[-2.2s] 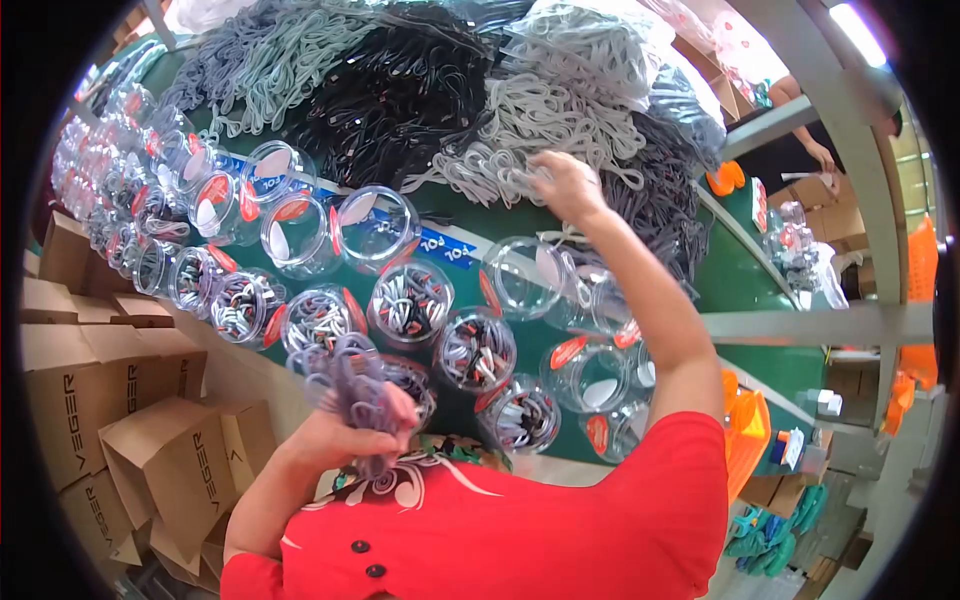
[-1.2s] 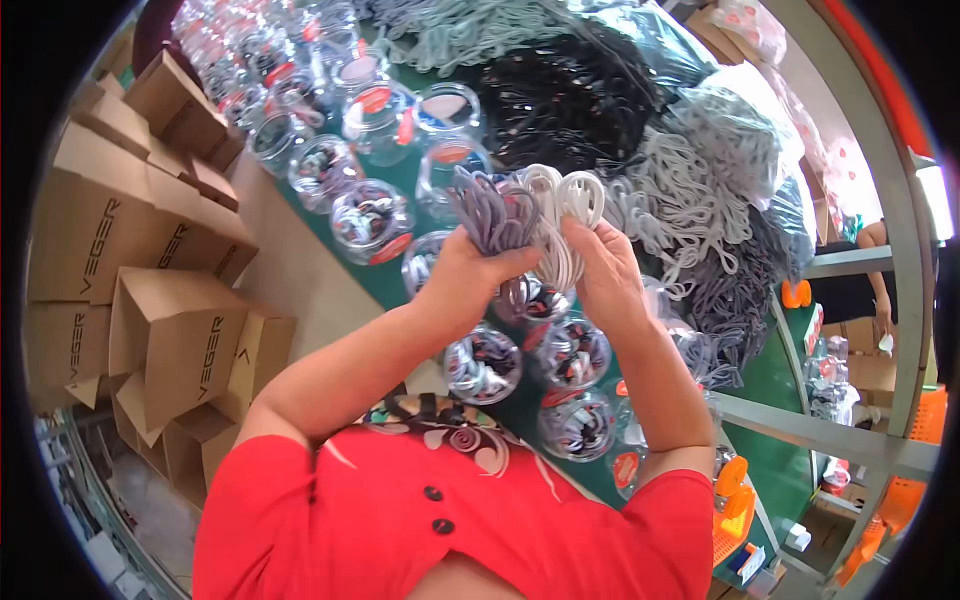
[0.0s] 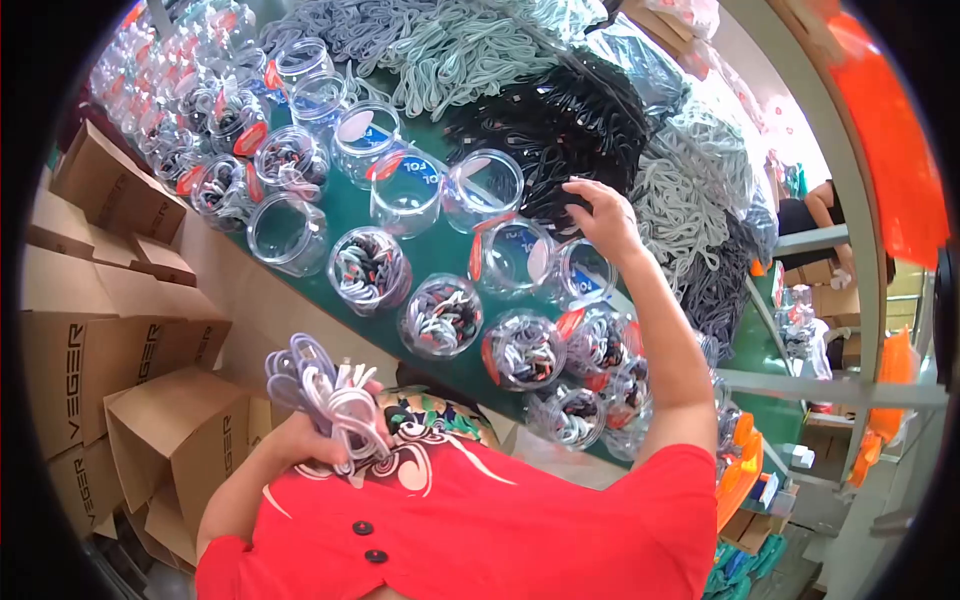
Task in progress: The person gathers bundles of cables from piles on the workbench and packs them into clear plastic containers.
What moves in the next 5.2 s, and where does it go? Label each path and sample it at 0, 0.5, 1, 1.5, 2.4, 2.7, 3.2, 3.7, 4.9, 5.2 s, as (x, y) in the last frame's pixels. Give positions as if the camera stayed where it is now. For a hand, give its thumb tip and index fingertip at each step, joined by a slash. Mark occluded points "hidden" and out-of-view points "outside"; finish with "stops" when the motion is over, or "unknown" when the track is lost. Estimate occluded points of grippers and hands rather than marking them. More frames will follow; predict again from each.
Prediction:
grey and mixed cable bundle: (312, 390) (307, 334) (297, 308) (230, 231) (149, 229) (156, 205) (157, 188) (161, 136) (104, 190) (110, 165)
white cable bundle: (354, 414) (344, 344) (337, 316) (259, 276) (170, 222) (172, 200) (174, 185) (173, 125) hidden hidden
black cable bundle: hidden (560, 177) (584, 167) (252, 230) (154, 242) (157, 221) (158, 200) (160, 145) (114, 206) (114, 183)
pale green cable bundle: hidden hidden hidden hidden hidden (418, 77) (437, 103) (203, 73) (116, 171) (119, 158)
left hand: (346, 464)/(375, 383) (351, 375)/(356, 322) (341, 347)/(349, 297) (244, 231)/(275, 219) (153, 254)/(173, 227) (156, 214)/(178, 210) (156, 197)/(179, 194) (149, 133)/(192, 123) (101, 225)/(132, 183) (100, 188)/(138, 163)
right hand: (572, 209)/(568, 186) (570, 176)/(566, 171) (609, 167)/(613, 159) (262, 303)/(243, 258) (375, 69)/(399, 53) (408, 81)/(429, 58) (431, 91)/(448, 77) (208, 84)/(215, 58) (100, 176)/(111, 144) (121, 134)/(123, 117)

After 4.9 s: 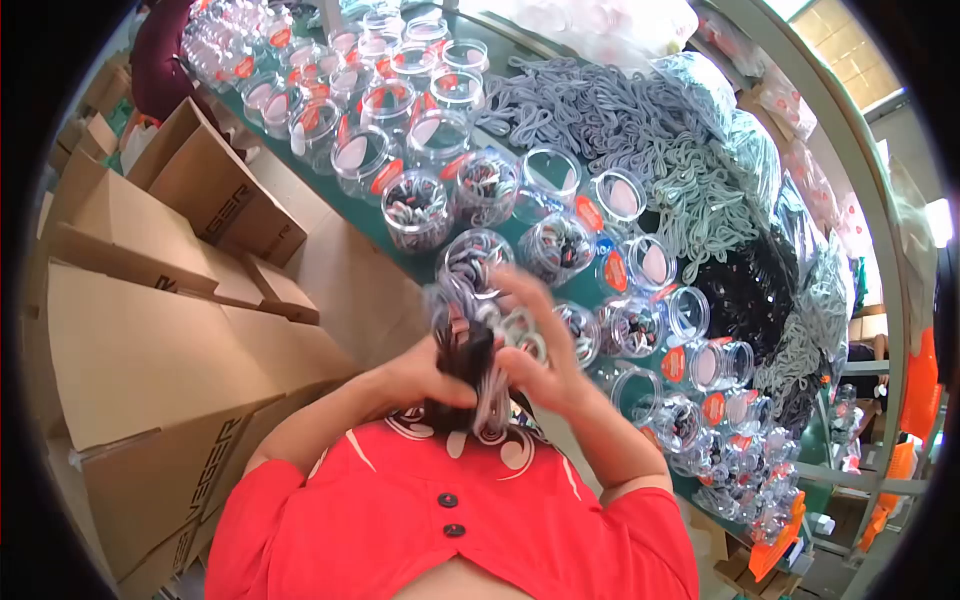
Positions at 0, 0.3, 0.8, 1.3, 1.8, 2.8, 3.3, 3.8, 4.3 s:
grey and mixed cable bundle: (470, 348) (452, 306) (308, 223) (306, 197) (358, 155) (452, 268) (305, 130) (380, 130) (366, 159)
black cable bundle: (462, 360) (438, 310) (293, 212) (292, 185) (333, 140) (439, 275) (298, 125) (388, 134) (379, 163)
pale green cable bundle: (513, 333) (485, 295) (327, 201) (323, 179) (372, 127) (478, 233) (312, 93) (381, 107) (375, 129)
lavender cable bundle: hidden hidden (513, 125) (499, 121) (501, 93) (508, 266) hidden hidden hidden
left hand: (470, 401)/(499, 336) (453, 339)/(481, 292) (303, 220)/(338, 202) (301, 181)/(335, 191) (334, 152)/(382, 128) (450, 309)/(468, 277) (316, 128)/(320, 104) (378, 147)/(370, 118) (374, 165)/(355, 126)
right hand: (495, 342)/(501, 283) (493, 258)/(469, 211) (536, 123)/(518, 119) (480, 110)/(488, 120) (502, 116)/(525, 56) (477, 277)/(481, 218) (372, 164)/(380, 118) (368, 169)/(371, 138) (362, 165)/(393, 118)

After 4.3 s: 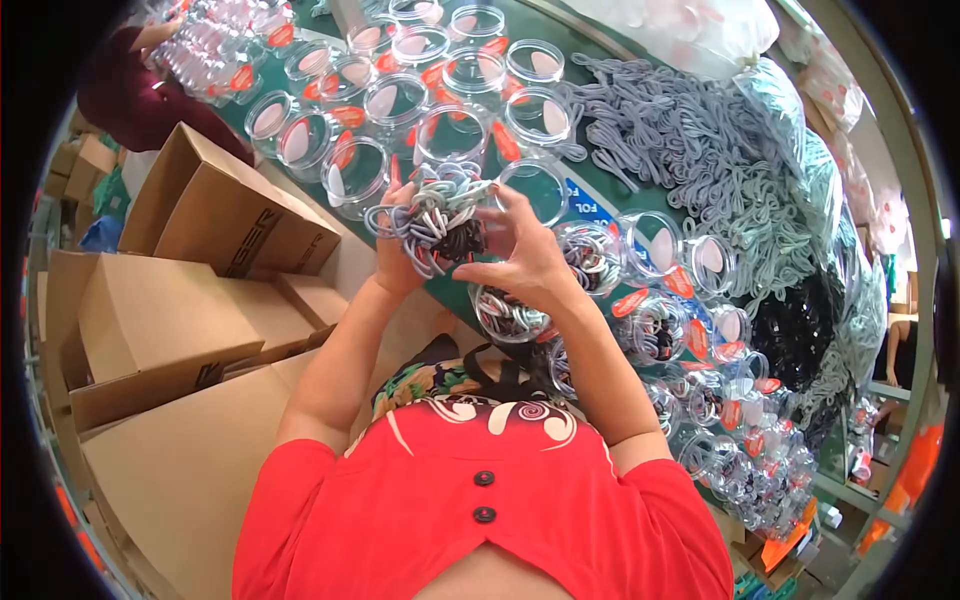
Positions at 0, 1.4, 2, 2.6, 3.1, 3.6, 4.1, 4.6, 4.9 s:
lavender and mixed cable bundle: hidden hidden (603, 184) (602, 181) (675, 184) (698, 406) (643, 472) (624, 453) (631, 461)
clear plastic jar: (458, 232) (438, 223) stops
left hand: (452, 241)/(420, 189) (447, 249)/(447, 223) (380, 248)/(387, 219) (383, 247)/(389, 225) (564, 253)/(570, 202) (693, 421)/(696, 400) (646, 500)/(638, 498) (640, 460)/(635, 458) (645, 464)/(643, 462)
right hand: (456, 279)/(482, 195) (517, 204)/(522, 182) (610, 177)/(618, 168) (608, 196)/(616, 181) (661, 218)/(654, 205) (741, 380)/(729, 350) (758, 371)/(752, 366) (740, 271)/(757, 268) (740, 277)/(752, 272)

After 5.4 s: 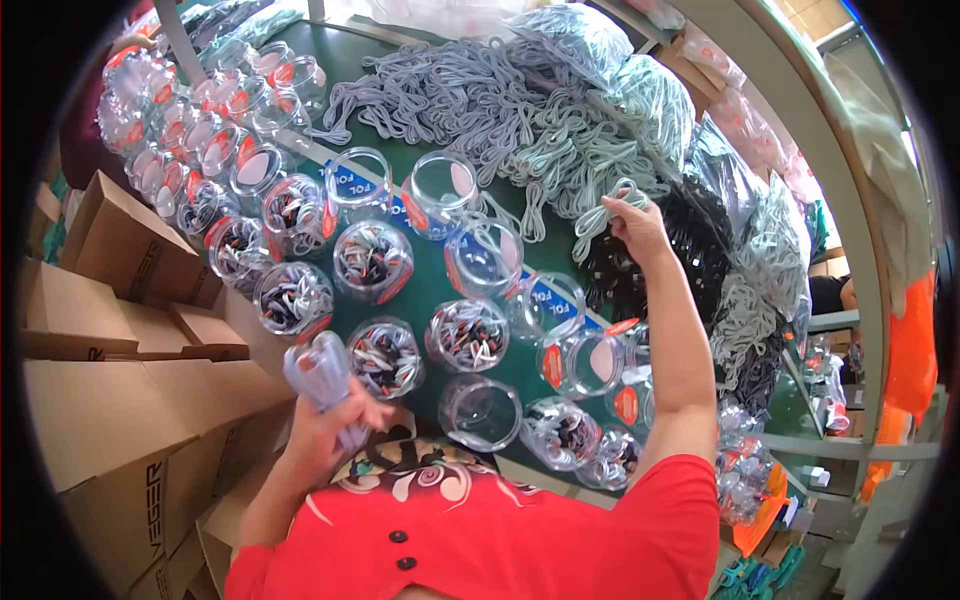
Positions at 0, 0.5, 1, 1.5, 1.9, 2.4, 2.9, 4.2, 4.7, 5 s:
lavender and mixed cable bundle: (326, 387) (340, 371) (324, 361) (332, 366) (334, 364) (444, 441) (494, 482) (565, 384) (573, 386) (566, 421)
pale green cable bundle: (607, 214) (595, 235) (557, 221) (503, 232) (567, 212) (483, 445) (512, 485) (569, 376) hidden hidden
black cable bundle: hidden hidden hidden hidden hidden hidden hidden (646, 302) (580, 383) (569, 415)
left hand: (361, 401)/(361, 403) (369, 381)/(370, 385) (353, 370)/(356, 373) (363, 373)/(361, 376) (365, 378)/(370, 368) (452, 427)/(485, 423) (504, 523)/(532, 469) (598, 390)/(562, 353) (600, 401)/(581, 363) (590, 432)/(572, 393)
right hand: (605, 197)/(614, 199) (584, 221)/(588, 219) (544, 203)/(547, 206) (493, 243)/(497, 220) (555, 204)/(555, 199) (462, 548)/(461, 494) (652, 328)/(649, 305) (649, 271)/(640, 271) (605, 282)/(601, 276) (611, 256)/(614, 248)

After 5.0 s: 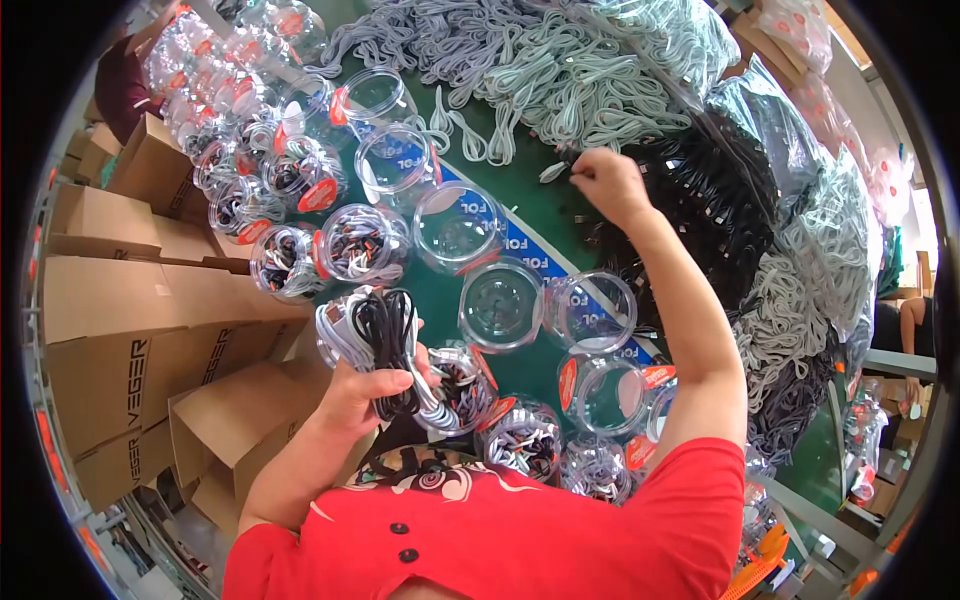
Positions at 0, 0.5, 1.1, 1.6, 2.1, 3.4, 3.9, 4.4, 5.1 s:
lavender and mixed cable bundle: (378, 352) (435, 453) (501, 534) (575, 544) (579, 558) (631, 523) (634, 555) (652, 555) (642, 553)
black cable bundle: (389, 348) (449, 458) (499, 533) (575, 544) (578, 558) (629, 523) (626, 558) (646, 562) (636, 561)
white cable bundle: hidden hidden (732, 388) (739, 351) (775, 409) (736, 462) (649, 554) (660, 546) (651, 545)
left hand: (405, 379)/(415, 324) (445, 499)/(497, 442) (496, 562)/(530, 516) (578, 564)/(585, 521) (585, 577)/(594, 528) (637, 546)/(658, 497) (624, 584)/(644, 535) (651, 577)/(651, 539) (647, 573)/(641, 533)
right hand: (575, 180)/(581, 171) (557, 458)/(574, 425) (735, 406)/(739, 390) (746, 368)/(740, 354) (793, 401)/(797, 398) (722, 483)/(741, 465) (734, 537)/(739, 522) (786, 390)/(788, 386) (782, 388)/(781, 390)

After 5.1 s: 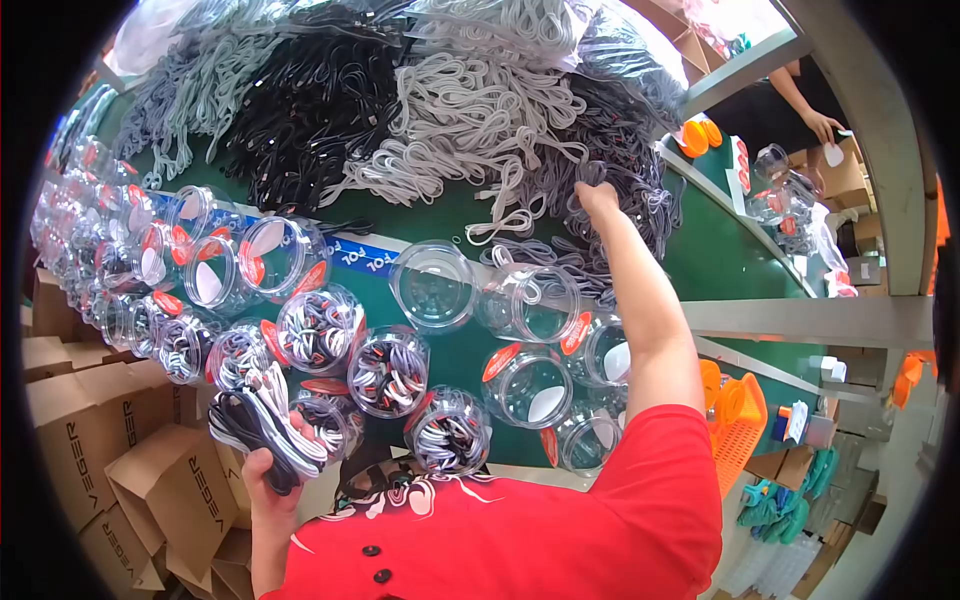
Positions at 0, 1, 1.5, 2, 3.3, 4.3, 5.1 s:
lavender and mixed cable bundle: (267, 429) (288, 465) (255, 495) (135, 304) (212, 251) (193, 280) (187, 281)
black cable bundle: (255, 438) (271, 477) (254, 501) (143, 301) hidden hidden hidden
white cable bundle: (288, 420) (308, 457) (269, 484) hidden hidden hidden hidden
dark grey cable bundle: (591, 180) (339, 454) hidden hidden hidden hidden hidden
clear plastic jar: (282, 258) (282, 258) (282, 258) (282, 258) (217, 273) (188, 288) (188, 284)
left hand: (263, 454)/(284, 409) (287, 517)/(295, 450) (275, 533)/(270, 475) (151, 319)/(145, 284) (213, 279)/(191, 225) (185, 294)/(180, 240) (185, 314)/(189, 287)
right hand: (573, 187)/(585, 194) (334, 497)/(319, 429) (266, 506)/(258, 450) (217, 342)/(206, 277) (213, 333)/(201, 235) (179, 311)/(181, 242) (166, 259)/(181, 249)

